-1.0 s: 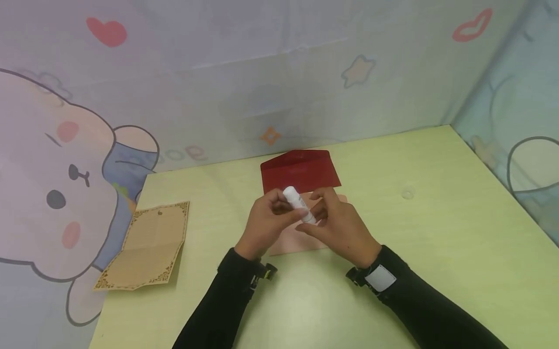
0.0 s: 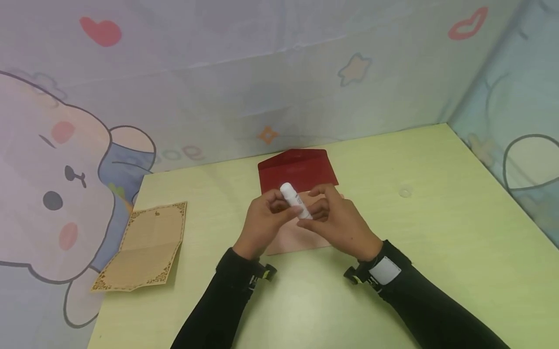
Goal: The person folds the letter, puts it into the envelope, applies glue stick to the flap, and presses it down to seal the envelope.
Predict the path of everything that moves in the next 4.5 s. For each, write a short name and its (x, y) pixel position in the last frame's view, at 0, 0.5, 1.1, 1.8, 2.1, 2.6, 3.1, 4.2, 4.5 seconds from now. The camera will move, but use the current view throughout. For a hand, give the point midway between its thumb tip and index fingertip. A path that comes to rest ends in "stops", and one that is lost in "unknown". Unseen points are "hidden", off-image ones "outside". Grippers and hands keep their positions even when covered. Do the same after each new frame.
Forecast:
white glue stick: (296, 202) (296, 200) (313, 198) (303, 200) (302, 203) (316, 201) (306, 200) (319, 195) (298, 200)
left hand: (304, 203) (303, 202) (308, 204) (293, 240) stops
right hand: (310, 207) (309, 207) (314, 198) (308, 206) (310, 207) (320, 206) (313, 206) (322, 201) (303, 206)

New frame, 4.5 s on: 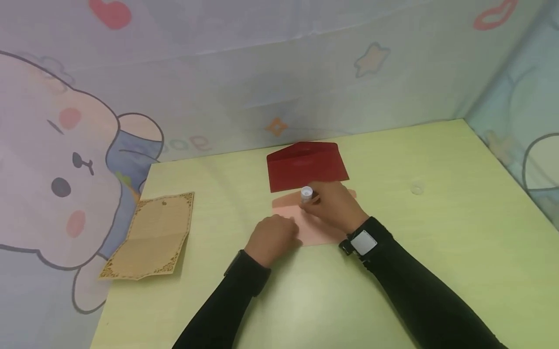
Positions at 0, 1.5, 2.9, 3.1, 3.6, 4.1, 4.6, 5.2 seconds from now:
white glue stick: (307, 195) (312, 199) (333, 180) (316, 191) (307, 203) stops
left hand: (300, 235) (299, 235) (324, 206) (322, 190) (317, 196) stops
right hand: (312, 201) (319, 203) (341, 181) (325, 191) (310, 216) (310, 217) (316, 215) (312, 211)

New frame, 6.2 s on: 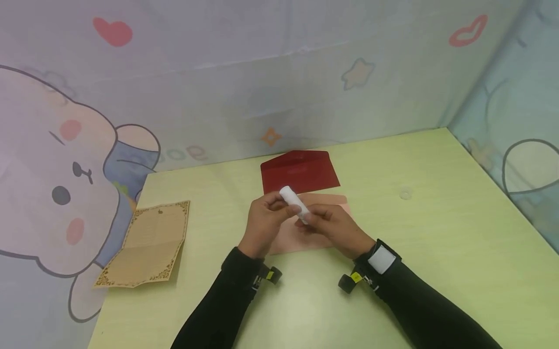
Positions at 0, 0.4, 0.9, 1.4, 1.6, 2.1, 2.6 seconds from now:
white glue stick: (295, 204) (297, 202) (298, 203) (334, 193) (368, 193) (388, 198) hidden
left hand: (304, 201) (306, 201) (307, 200) (306, 205) (300, 221) (286, 240) (287, 218)
right hand: (306, 216) (306, 218) (304, 213) (340, 199) (372, 199) (390, 205) (375, 190)

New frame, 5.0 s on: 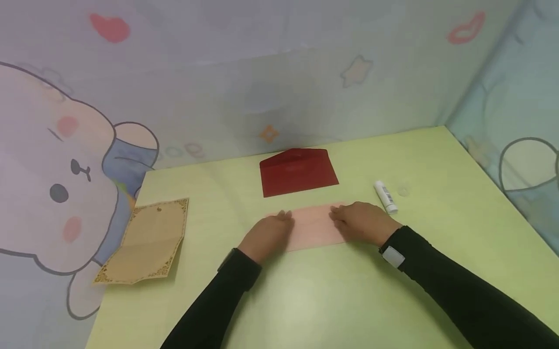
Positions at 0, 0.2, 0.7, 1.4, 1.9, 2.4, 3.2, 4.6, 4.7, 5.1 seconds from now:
pink envelope: (308, 228) (307, 229) (309, 228) (306, 229) (309, 230) (309, 229) (309, 231) (304, 214) stops
left hand: (294, 222) (296, 222) (295, 223) (299, 225) (298, 226) (301, 225) (302, 223) (289, 216) (290, 216) (282, 195)
right hand: (336, 215) (323, 219) (337, 211) (318, 218) (334, 215) (333, 211) (336, 217) (328, 207) (329, 207) (331, 187)

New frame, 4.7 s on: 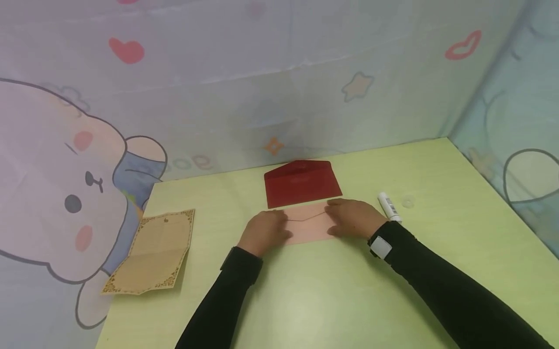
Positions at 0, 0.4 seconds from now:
left hand: (293, 226) (286, 205)
right hand: (333, 217) (334, 197)

